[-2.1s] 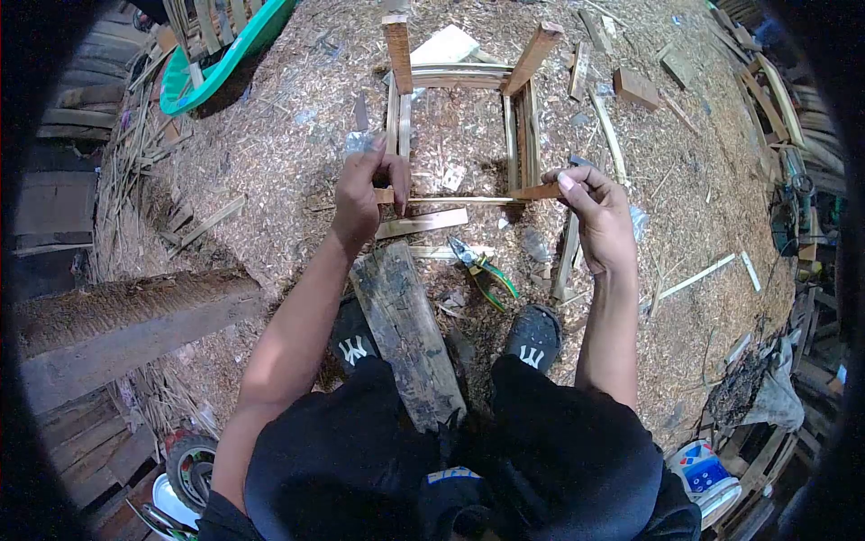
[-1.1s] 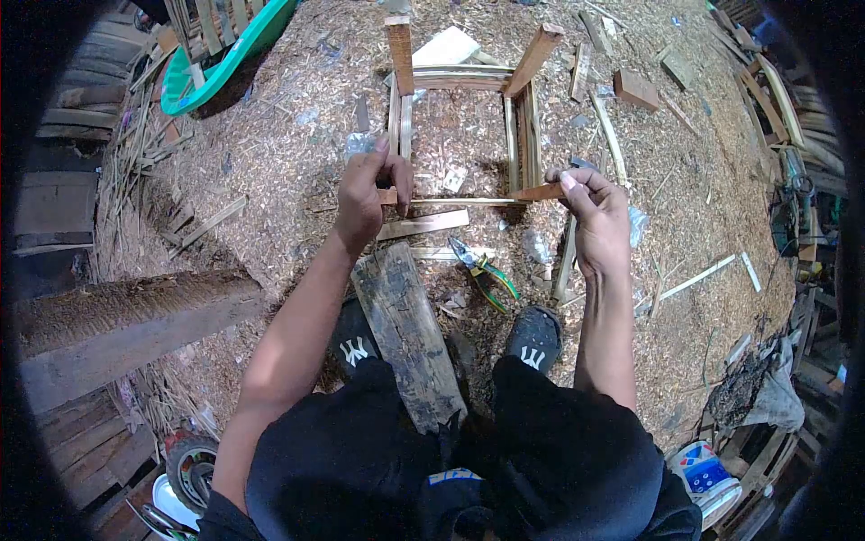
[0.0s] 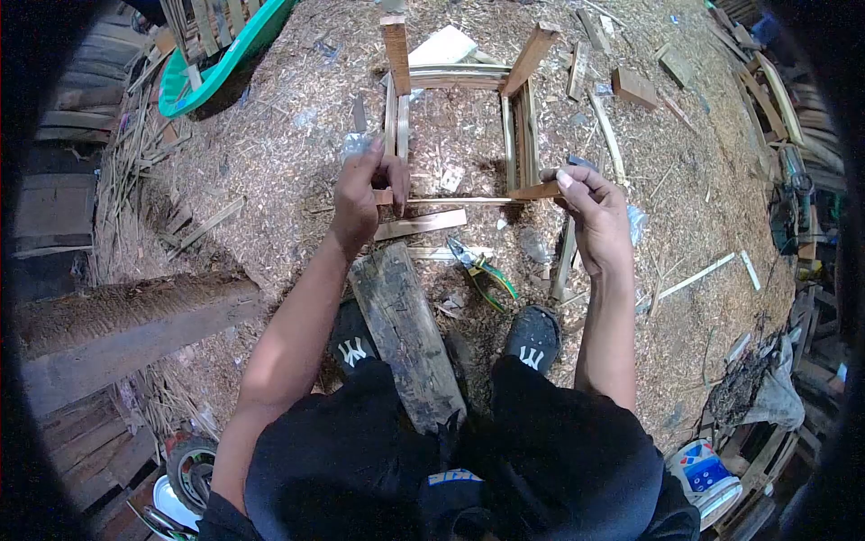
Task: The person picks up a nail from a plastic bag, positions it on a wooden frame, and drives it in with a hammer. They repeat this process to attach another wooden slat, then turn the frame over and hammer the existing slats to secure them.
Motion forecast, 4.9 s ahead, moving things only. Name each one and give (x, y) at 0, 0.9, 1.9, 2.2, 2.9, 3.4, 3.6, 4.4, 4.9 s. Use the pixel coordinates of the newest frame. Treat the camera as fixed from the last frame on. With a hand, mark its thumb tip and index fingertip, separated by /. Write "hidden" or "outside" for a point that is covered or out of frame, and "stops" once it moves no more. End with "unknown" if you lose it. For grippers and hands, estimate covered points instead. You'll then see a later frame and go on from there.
slatted wooden frame with four legs: (458, 135) (460, 136) (459, 136) (459, 135) (460, 135) (463, 139) (456, 143) (357, 181) (364, 196)
left hand: (371, 136)/(391, 197) (371, 137)/(391, 198) (371, 138)/(393, 201) (372, 138)/(392, 200) (369, 138)/(389, 201) (370, 141)/(392, 202) (366, 152)/(392, 213) (335, 276)/(329, 266) (320, 219)/(267, 186)
right hand: (560, 176)/(554, 173) (560, 182)/(549, 181) (564, 180)/(549, 177) (569, 180)/(551, 176) (586, 185)/(550, 176) (598, 193)/(555, 184) (597, 185)/(548, 188) (477, 235)/(457, 208) (480, 235)/(462, 204)

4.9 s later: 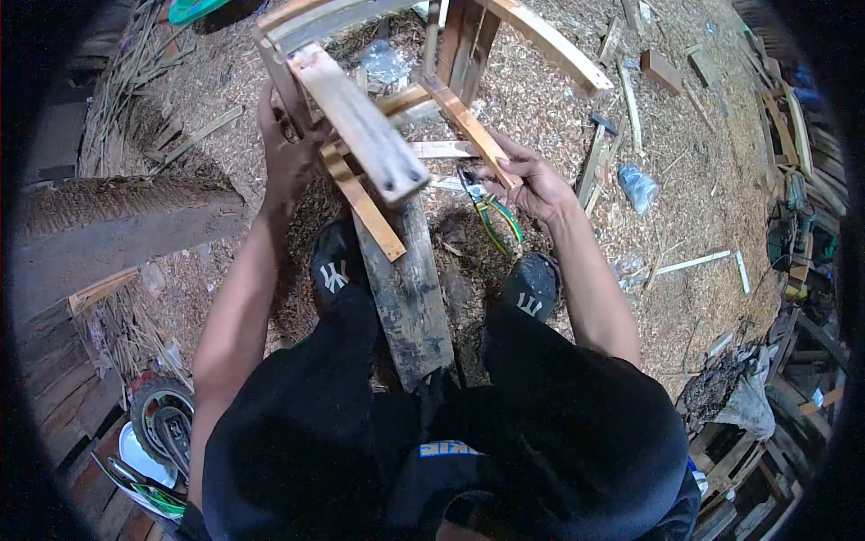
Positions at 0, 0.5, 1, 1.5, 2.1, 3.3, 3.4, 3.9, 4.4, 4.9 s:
slatted wooden frame with four legs: (385, 101) (429, 107) (411, 116) (419, 105) (420, 100) (428, 98) stops
hammer with wooden handle: (593, 162) (597, 165) (572, 208) (536, 217) (544, 218) (556, 206) (559, 205) (563, 199) (563, 202) (571, 201)
left hand: (332, 117)/(278, 80) (386, 141)/(312, 89) (366, 147)/(303, 99) (366, 146)/(308, 94) (367, 145)/(310, 91) (373, 148)/(311, 93) stops
right hand: (502, 163)/(483, 132) (579, 194)/(599, 189) (579, 250)/(582, 242) (559, 268)/(555, 235) (564, 263)/(560, 233) (572, 257)/(572, 225) (575, 257)/(573, 224) (575, 253)/(574, 218) (572, 253)/(572, 222) (575, 252)/(581, 221)

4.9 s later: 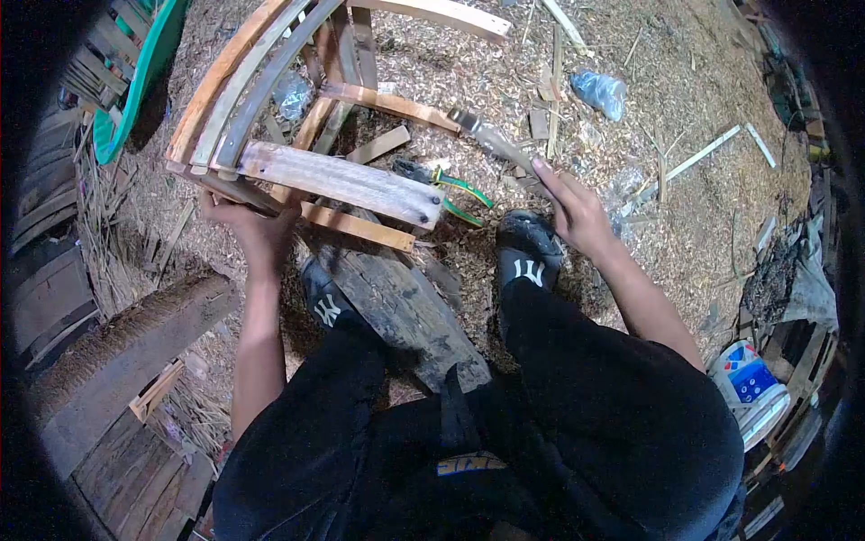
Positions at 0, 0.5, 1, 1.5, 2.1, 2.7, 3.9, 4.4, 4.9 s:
slatted wooden frame with four legs: (314, 118) (316, 117) (319, 114) (321, 114) (324, 112) (323, 109) (249, 89) (221, 171) (266, 206)
hammer with wooden handle: (503, 146) (506, 146) (502, 134) (497, 142) (508, 139) (494, 149) (526, 128) (514, 128) (457, 131)
left hand: (295, 187)/(209, 180) (296, 189)/(208, 181) (298, 186)/(209, 177) (301, 182)/(213, 177) (308, 180)/(213, 174) (303, 183)/(211, 173) (196, 118)/(207, 138) (198, 231)/(162, 253) (237, 292)/(215, 284)
right hand: (548, 196)/(534, 161) (551, 198)/(536, 164) (547, 184)/(531, 148) (546, 187)/(531, 155) (554, 187)/(538, 151) (546, 193)/(529, 162) (554, 175)/(549, 148) (540, 172)/(535, 148) (492, 168)/(483, 141)

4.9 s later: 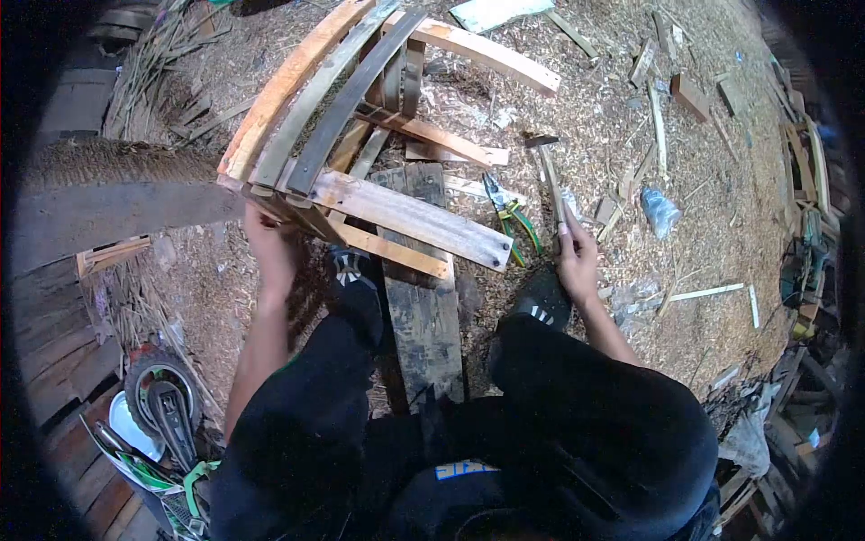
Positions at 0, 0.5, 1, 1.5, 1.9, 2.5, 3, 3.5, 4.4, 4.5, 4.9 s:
hammer with wooden handle: (553, 183) (532, 187) (521, 175) (524, 169) (543, 166) (536, 171) (535, 166) (523, 165) (532, 177) (527, 165) (541, 162)
left hand: (285, 201)/(266, 181) (262, 218)/(271, 191) (267, 218)/(271, 194) (252, 208)/(282, 191) (263, 216)/(269, 191) (244, 211)/(272, 191) (271, 214)/(271, 196) (262, 212)/(268, 194) (295, 216)/(268, 193) (271, 205)/(262, 192) (298, 227)/(261, 199)
right hand: (564, 226)/(567, 201) (555, 234)/(555, 208) (552, 220)/(544, 187) (558, 218)/(550, 184) (562, 216)/(563, 185) (555, 215)/(552, 183) (559, 220)/(555, 187) (555, 212)/(549, 180) (559, 218)/(554, 188) (561, 214)/(554, 183) (558, 208)/(556, 177)

